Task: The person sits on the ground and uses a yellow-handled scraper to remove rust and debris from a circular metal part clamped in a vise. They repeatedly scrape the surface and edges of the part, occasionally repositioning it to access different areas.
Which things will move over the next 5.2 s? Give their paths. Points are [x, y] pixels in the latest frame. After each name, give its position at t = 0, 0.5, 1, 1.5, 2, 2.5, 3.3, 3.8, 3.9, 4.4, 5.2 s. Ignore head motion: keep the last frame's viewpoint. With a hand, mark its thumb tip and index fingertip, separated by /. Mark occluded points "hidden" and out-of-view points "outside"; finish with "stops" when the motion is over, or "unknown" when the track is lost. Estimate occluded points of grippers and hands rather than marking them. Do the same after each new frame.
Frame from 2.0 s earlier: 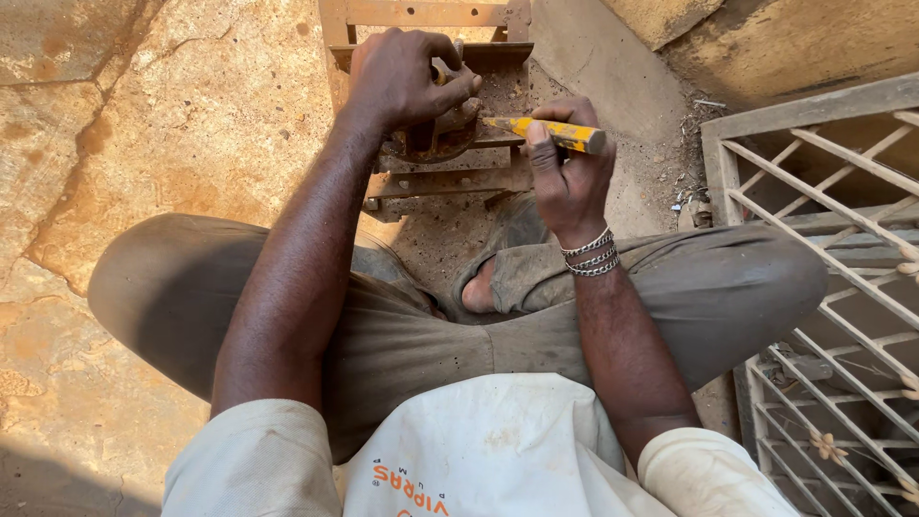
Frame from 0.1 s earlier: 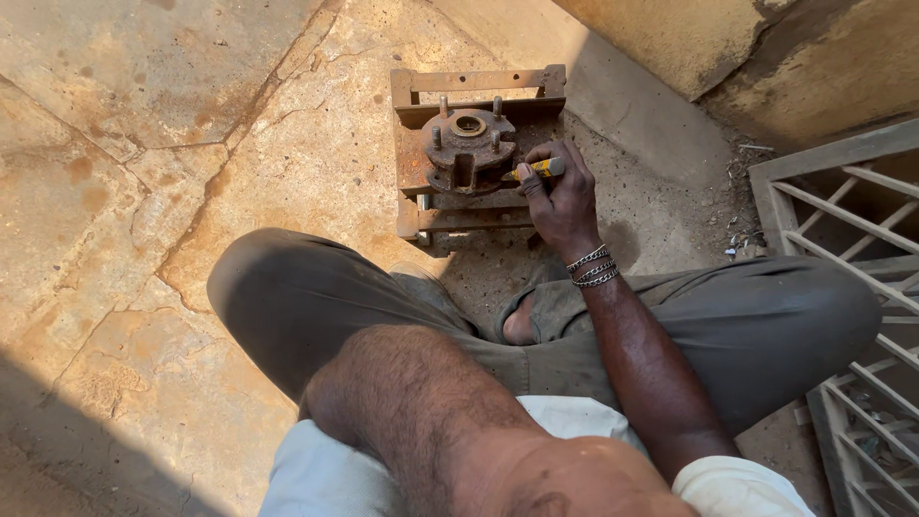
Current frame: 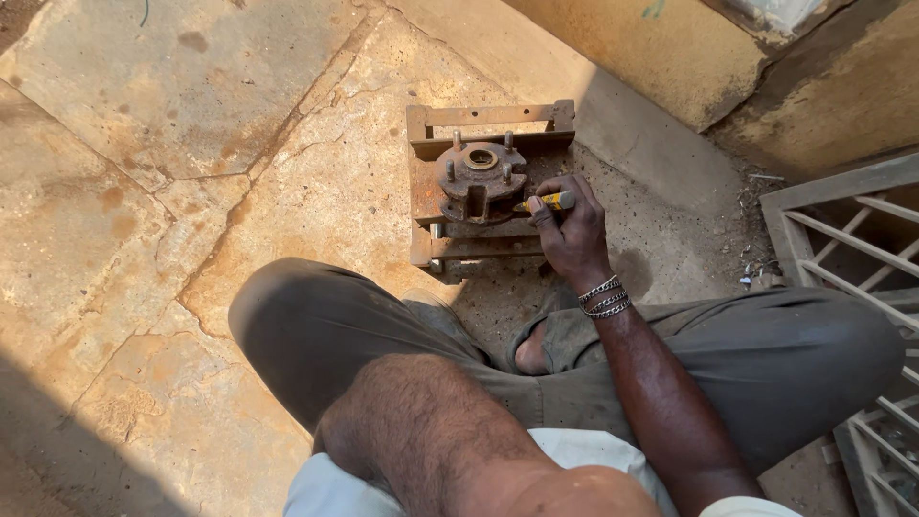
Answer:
yellow metal scraper: [546, 203] [546, 215] [552, 216] [556, 201] [539, 201] [545, 201] [551, 200] [519, 208] [532, 204] [565, 195] [527, 209]
right hand: [533, 198]/[541, 197] [536, 219]/[548, 212] [538, 210]/[549, 204] [543, 195]/[556, 191] [537, 200]/[552, 195] [529, 205]/[543, 199] [528, 203]/[539, 195] [525, 216]/[534, 208] [528, 208]/[536, 201] [542, 203]/[552, 197] [530, 206]/[542, 197]

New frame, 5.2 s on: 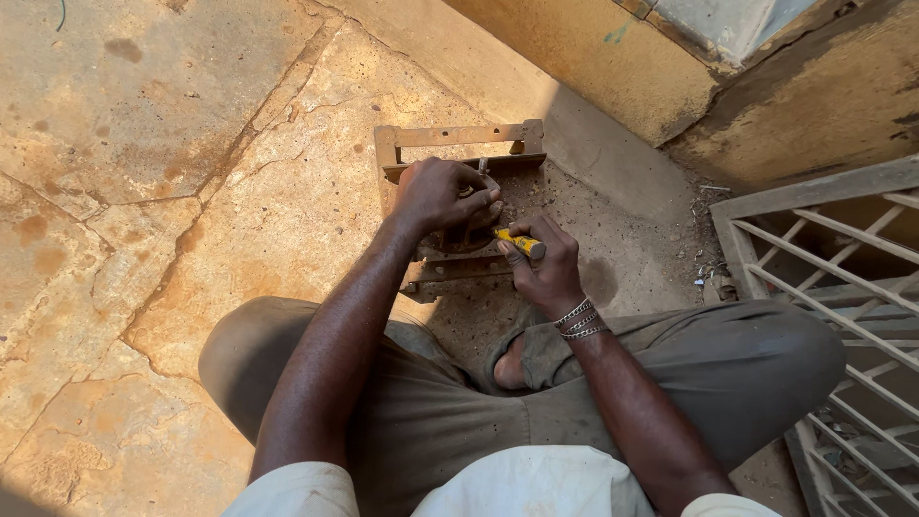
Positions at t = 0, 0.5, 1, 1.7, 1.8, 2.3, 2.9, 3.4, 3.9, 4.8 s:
yellow metal scraper: [518, 241] [535, 231] [580, 221] [534, 226] [542, 219] [529, 216] [564, 215] [596, 215] [529, 239] [591, 210]
right hand: [521, 238]/[534, 229] [526, 234]/[536, 224] [581, 204]/[588, 212] [537, 218]/[535, 222] [543, 212]/[543, 221] [531, 201]/[538, 214] [562, 209]/[563, 222] [593, 209]/[588, 229] [544, 218]/[555, 238] [582, 207]/[577, 225]

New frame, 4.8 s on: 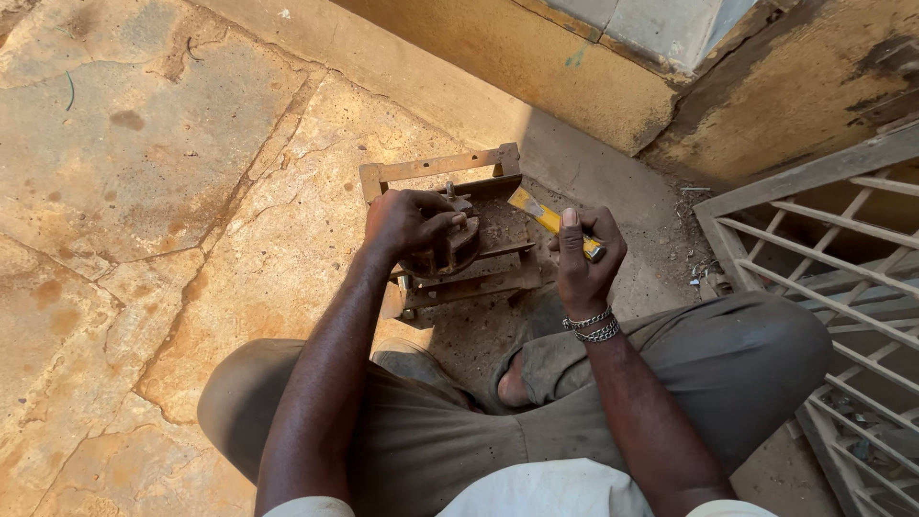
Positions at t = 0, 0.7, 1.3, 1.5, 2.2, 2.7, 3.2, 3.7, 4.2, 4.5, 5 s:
yellow metal scraper: [556, 223] [562, 219] [536, 237] [513, 251] [527, 241] [551, 226] [543, 233] [551, 219] [524, 241] [527, 275] [493, 283]
rusty circular metal part with studs: [437, 236] [439, 236] [440, 236] [437, 233] [438, 233] [432, 241] [432, 244] [459, 242] [451, 240] [451, 241] [450, 231]
left hand: [457, 220]/[448, 210] [456, 219]/[449, 209] [458, 219]/[450, 210] [459, 218]/[451, 208] [456, 218]/[449, 209] [475, 237]/[444, 206] [470, 236]/[451, 192] [465, 264]/[476, 214] [459, 215]/[459, 188] [446, 218]/[459, 188] [444, 217]/[457, 185]
right hand: [546, 221]/[545, 238] [553, 220]/[554, 237] [542, 220]/[545, 243] [548, 221]/[550, 241] [561, 212]/[557, 231] [587, 205]/[571, 220] [569, 212]/[560, 228] [584, 199]/[573, 215] [540, 235]/[530, 234] [525, 287]/[525, 272] [496, 283]/[505, 282]

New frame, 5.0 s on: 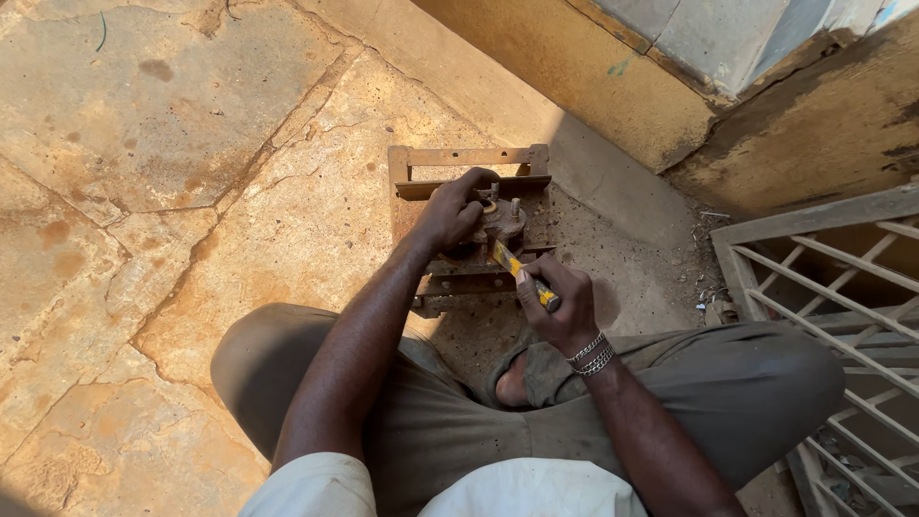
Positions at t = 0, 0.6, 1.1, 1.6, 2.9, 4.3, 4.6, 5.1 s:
yellow metal scraper: [524, 276] [555, 267] [531, 272] [570, 256] [542, 259] [554, 254] [546, 258] [562, 253]
right hand: [528, 276]/[536, 276] [546, 273]/[550, 266] [538, 271]/[544, 272] [565, 264]/[566, 263] [539, 255]/[546, 260] [549, 253]/[548, 260] [545, 248]/[546, 256] [574, 248]/[568, 252]

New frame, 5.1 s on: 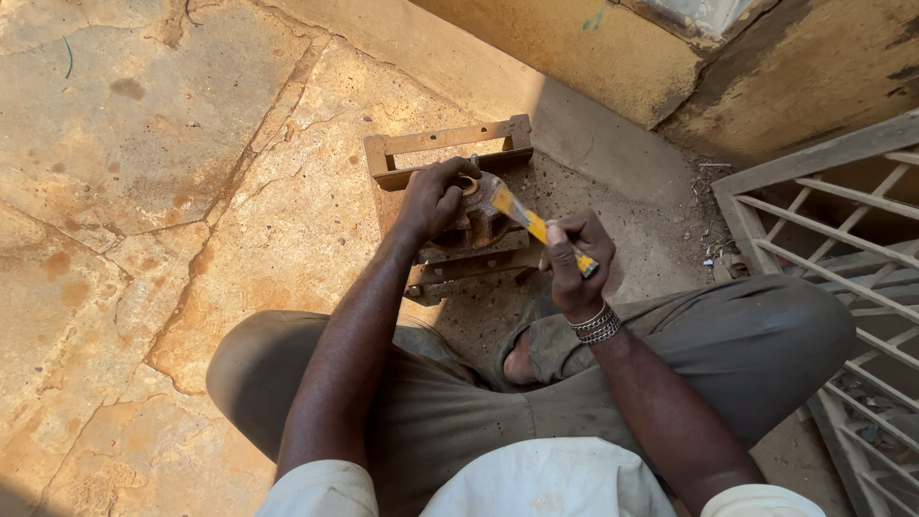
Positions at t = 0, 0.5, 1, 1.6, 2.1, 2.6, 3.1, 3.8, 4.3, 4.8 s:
yellow metal scraper: [543, 230] [512, 248] [527, 250] [499, 272] [502, 246] [499, 276] [505, 249] [509, 240] [547, 222] [501, 248]
left hand: [454, 188]/[474, 174] [461, 173]/[482, 159] [457, 189]/[474, 176] [463, 185]/[478, 165] [464, 188]/[477, 164] [462, 190]/[476, 164] [464, 190]/[476, 167] [454, 185]/[470, 165] [453, 180]/[458, 178] [450, 163]/[455, 179]
right hand: [553, 223]/[550, 228] [505, 245]/[517, 243] [509, 262]/[523, 260] [491, 282]/[504, 280] [500, 275]/[507, 272] [493, 282]/[503, 279] [506, 263]/[518, 259] [513, 245]/[522, 248] [547, 237]/[550, 236] [511, 244]/[519, 250]

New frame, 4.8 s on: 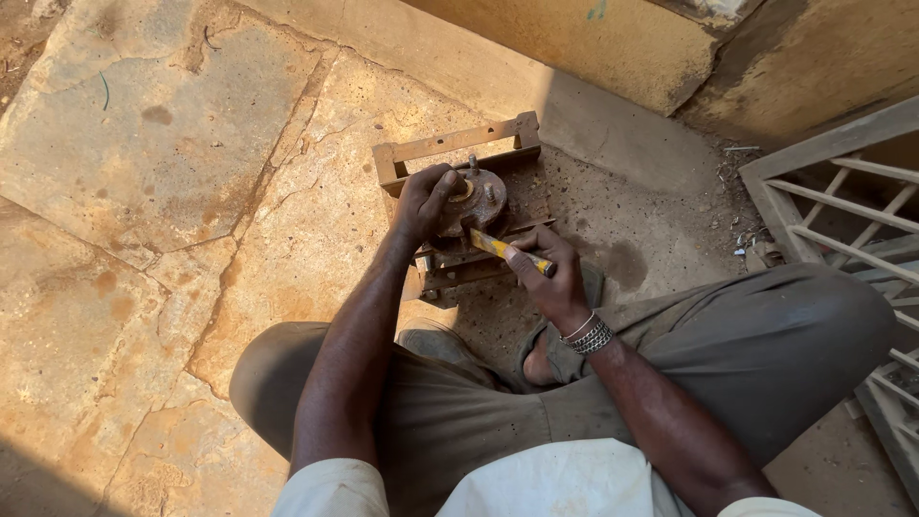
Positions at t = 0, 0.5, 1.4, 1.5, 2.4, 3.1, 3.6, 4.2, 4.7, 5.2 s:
yellow metal scraper: [510, 253] [560, 224] [518, 244] [545, 230] [506, 251] [569, 221] [589, 259] [574, 235] [561, 230] [538, 245]
left hand: [455, 171]/[463, 186] [449, 176]/[455, 188] [439, 168]/[449, 186] [438, 171]/[449, 188] [447, 167]/[458, 166] [491, 181]/[470, 158] [473, 161]/[479, 182] [490, 189]/[487, 187] [486, 178]/[480, 180] [491, 182]/[479, 182]
right hand: [519, 249]/[529, 254] [558, 231]/[560, 240] [521, 235]/[524, 243] [546, 236]/[547, 237] [507, 246]/[509, 250] [596, 206]/[559, 205] [603, 257]/[590, 242] [601, 237]/[588, 229] [560, 227]/[556, 231] [530, 235]/[534, 236]

